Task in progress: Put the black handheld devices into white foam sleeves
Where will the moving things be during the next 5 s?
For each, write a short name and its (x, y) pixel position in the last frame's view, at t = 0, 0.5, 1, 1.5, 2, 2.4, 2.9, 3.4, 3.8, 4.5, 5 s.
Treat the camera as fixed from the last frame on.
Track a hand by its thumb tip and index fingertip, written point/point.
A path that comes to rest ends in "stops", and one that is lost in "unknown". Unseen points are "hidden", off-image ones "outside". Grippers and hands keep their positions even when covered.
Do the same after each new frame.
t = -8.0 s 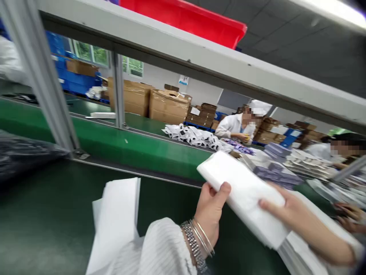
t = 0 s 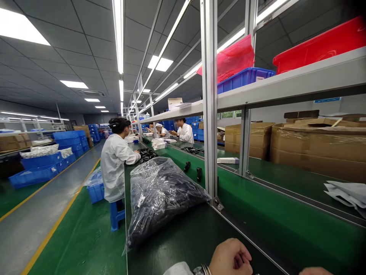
black handheld device: (199, 173) (199, 173) (199, 173) (199, 173) (199, 173) (199, 173) (199, 173) (199, 173) (199, 173) (326, 233) (300, 254)
left hand: (248, 271)/(253, 265) (247, 273)/(253, 267) (246, 271)/(252, 266) (246, 271)/(255, 271) (250, 272)/(258, 274) outside outside outside outside outside outside

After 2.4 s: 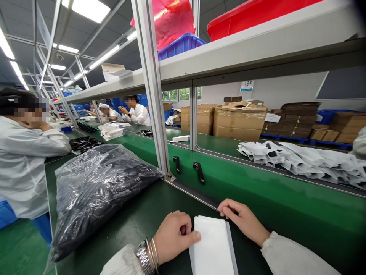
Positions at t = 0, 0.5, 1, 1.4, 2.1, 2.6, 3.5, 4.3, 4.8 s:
black handheld device: (199, 171) (199, 171) (199, 171) (199, 171) (231, 178) (217, 196) hidden hidden hidden
black handheld device: (177, 163) (177, 163) (177, 163) (177, 163) (177, 163) (177, 163) (177, 163) (215, 201) hidden
white foam sleeve: hidden hidden hidden hidden hidden (213, 245) (288, 202) (333, 210) (333, 210)
left hand: (197, 236)/(187, 236) (197, 226)/(196, 236) (196, 226)/(195, 235) (196, 226)/(195, 236) (203, 229)/(203, 239) (204, 231)/(203, 237) (201, 231)/(196, 228) (201, 228)/(204, 232) (196, 214)/(195, 222)
right hand: (223, 207)/(220, 214) (223, 207)/(220, 213) (223, 207)/(219, 213) (223, 208)/(220, 215) (235, 182)/(236, 173) (215, 199)/(226, 175) (242, 179)/(244, 184) (213, 202)/(220, 177) (201, 235)/(200, 241)

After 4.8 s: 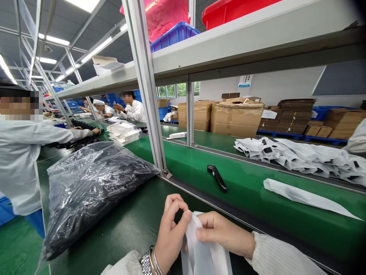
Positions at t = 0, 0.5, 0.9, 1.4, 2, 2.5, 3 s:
white foam sleeve: (201, 246) (282, 203) (293, 203) stops
white foam sleeve: hidden hidden (206, 243) (204, 248) (274, 204) (282, 198) (282, 198)
left hand: (190, 210)/(189, 218) (188, 219)/(186, 226) (194, 222)/(194, 231) (191, 218)/(190, 225) (186, 213)/(188, 219) (189, 213)/(190, 218) (197, 212)/(194, 217)
right hand: (194, 231)/(194, 237) (235, 177)/(236, 177) (222, 184)/(225, 170) (197, 213)/(190, 216) (238, 181)/(235, 182) (210, 205)/(202, 208) (213, 201)/(206, 204)

